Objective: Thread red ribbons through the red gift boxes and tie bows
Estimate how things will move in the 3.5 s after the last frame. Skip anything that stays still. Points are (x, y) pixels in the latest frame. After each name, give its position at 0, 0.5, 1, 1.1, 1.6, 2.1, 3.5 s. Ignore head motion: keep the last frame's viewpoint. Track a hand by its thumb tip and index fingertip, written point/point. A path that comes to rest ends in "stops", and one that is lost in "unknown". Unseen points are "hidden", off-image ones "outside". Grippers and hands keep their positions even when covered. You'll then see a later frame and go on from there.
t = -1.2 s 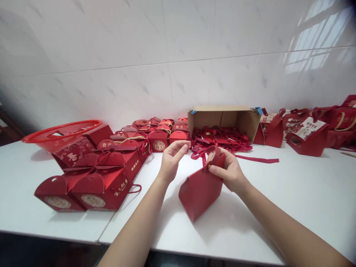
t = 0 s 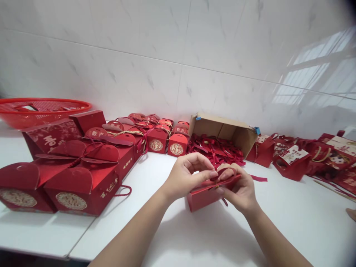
red gift box with window: (207, 194) (207, 193) (208, 191) (208, 190) (207, 190) (215, 175) (213, 178)
left hand: (218, 175)/(212, 171) (214, 171)/(213, 158) (214, 178)/(212, 151) (213, 178)/(212, 153) (214, 179)/(214, 155) (208, 180)/(211, 152) (205, 177)/(209, 157)
right hand: (216, 188)/(224, 182) (215, 186)/(222, 170) (215, 185)/(222, 180) (215, 186)/(223, 183) (216, 186)/(225, 184) (216, 179)/(221, 168) (212, 177)/(213, 176)

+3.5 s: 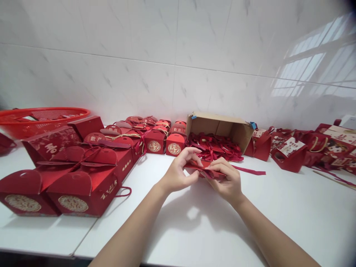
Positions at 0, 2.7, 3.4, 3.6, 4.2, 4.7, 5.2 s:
red gift box with window: (205, 174) (272, 155) stops
red gift box with gold floral print: (52, 145) hidden (24, 95) (121, 120) (176, 174) (176, 174) (206, 185)
plain red gift box: (87, 127) hidden (83, 76) (158, 109) (182, 151) (187, 141) (187, 141)
red ribbon handle strap: (212, 174) (271, 132) stops
right hand: (206, 174)/(207, 172) (251, 168)/(254, 161) (250, 168)/(254, 162) (253, 165)/(256, 159) (232, 164)/(228, 161) (235, 165)/(230, 161) (226, 165)/(222, 154)

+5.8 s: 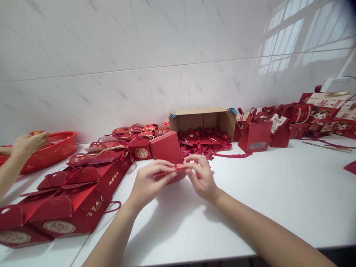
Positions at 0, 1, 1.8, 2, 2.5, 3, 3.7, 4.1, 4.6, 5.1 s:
red ribbon handle strap: hidden hidden hidden hidden (184, 134) (201, 129) (205, 154) (205, 151) (208, 152) (205, 146)
left hand: (175, 172)/(175, 172) (172, 158)/(170, 158) (171, 158)/(169, 157) (172, 157)/(169, 157) (171, 157)/(169, 157) (172, 158)/(170, 157) (171, 158)/(170, 157) (171, 158)/(170, 157) (171, 158)/(170, 157) (171, 158)/(167, 151)
right hand: (187, 169)/(181, 166) (183, 152)/(182, 151) (188, 150)/(188, 149) (184, 152)/(184, 153) (183, 145)/(183, 148) (196, 138)/(204, 125) (201, 157)/(209, 149) (200, 155)/(202, 152) (212, 147)/(210, 149) (203, 150)/(207, 143)

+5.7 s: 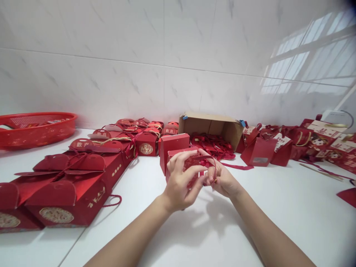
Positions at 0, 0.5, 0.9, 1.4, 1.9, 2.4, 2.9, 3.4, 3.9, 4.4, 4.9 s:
red gift box with gold floral print: (184, 165) (182, 164) (185, 162) (186, 161) (187, 162) (187, 163) (187, 163) (186, 169) (192, 180) (195, 186) (195, 214)
red ribbon handle strap: (208, 165) (207, 173) (209, 168) (210, 169) (210, 167) (209, 167) (208, 166) (210, 163) (208, 163) (207, 165) (209, 173)
dark red flat strap: hidden hidden (188, 202) (192, 196) (193, 197) (193, 197) (193, 197) (194, 195) (206, 207) stops
left hand: (201, 177)/(206, 171) (202, 178)/(209, 172) (200, 176)/(204, 176) (196, 173)/(202, 176) (194, 172)/(198, 174) (193, 169)/(197, 171) (193, 168)/(197, 170) (183, 159)/(170, 145) (190, 161)/(188, 160) (193, 165)/(192, 167) (192, 163)/(195, 159)
right hand: (216, 182)/(201, 153) (209, 178)/(205, 173) (208, 177)/(205, 173) (207, 179)/(204, 176) (203, 175)/(202, 172) (204, 175)/(201, 172) (202, 175)/(201, 170) (200, 170)/(201, 165) (197, 172)/(196, 169) (200, 169)/(200, 165) (202, 187)/(204, 180)

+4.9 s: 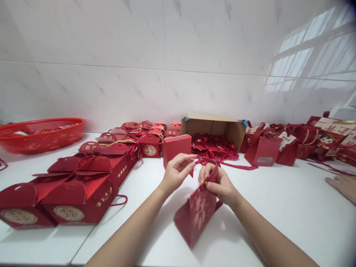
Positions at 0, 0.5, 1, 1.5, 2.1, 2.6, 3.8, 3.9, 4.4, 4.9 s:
red gift box with gold floral print: (197, 213) (199, 196) (200, 190) (200, 189) (199, 189) (198, 187) (198, 177) stops
red ribbon handle strap: (210, 172) (212, 171) (215, 174) (215, 171) (215, 175) (214, 174) (205, 171) (205, 171) (202, 169) (201, 161)
left hand: (194, 163)/(197, 159) (201, 173)/(205, 169) (202, 178)/(208, 173) (201, 176)/(205, 170) (202, 179)/(205, 176) (197, 175)/(201, 176) (197, 171)/(199, 169) (197, 171)/(199, 166) (195, 172)/(202, 169) (194, 172)/(201, 171)
right hand: (204, 186)/(206, 180) (205, 184)/(209, 179) (205, 183)/(210, 179) (205, 183)/(209, 177) (205, 184)/(207, 172) (204, 182)/(205, 173) (204, 173)/(200, 168) (204, 173)/(200, 169) stops

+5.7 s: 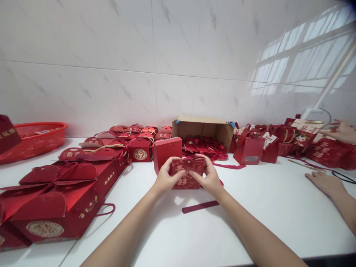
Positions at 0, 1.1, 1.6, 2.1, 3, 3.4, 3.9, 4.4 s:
red gift box with gold floral print: (187, 174) (264, 152) (247, 150) stops
red ribbon handle strap: (189, 157) hidden (248, 131) hidden hidden hidden hidden hidden
left hand: (186, 170)/(183, 161) (164, 160)/(143, 148) (169, 163)/(151, 151) unknown
right hand: (191, 172)/(196, 156) (258, 156)/(268, 161) (252, 156)/(263, 159) (217, 160)/(217, 156) (201, 145)/(199, 143) (205, 141)/(204, 139) (207, 139)/(208, 138) (210, 140)/(207, 138)

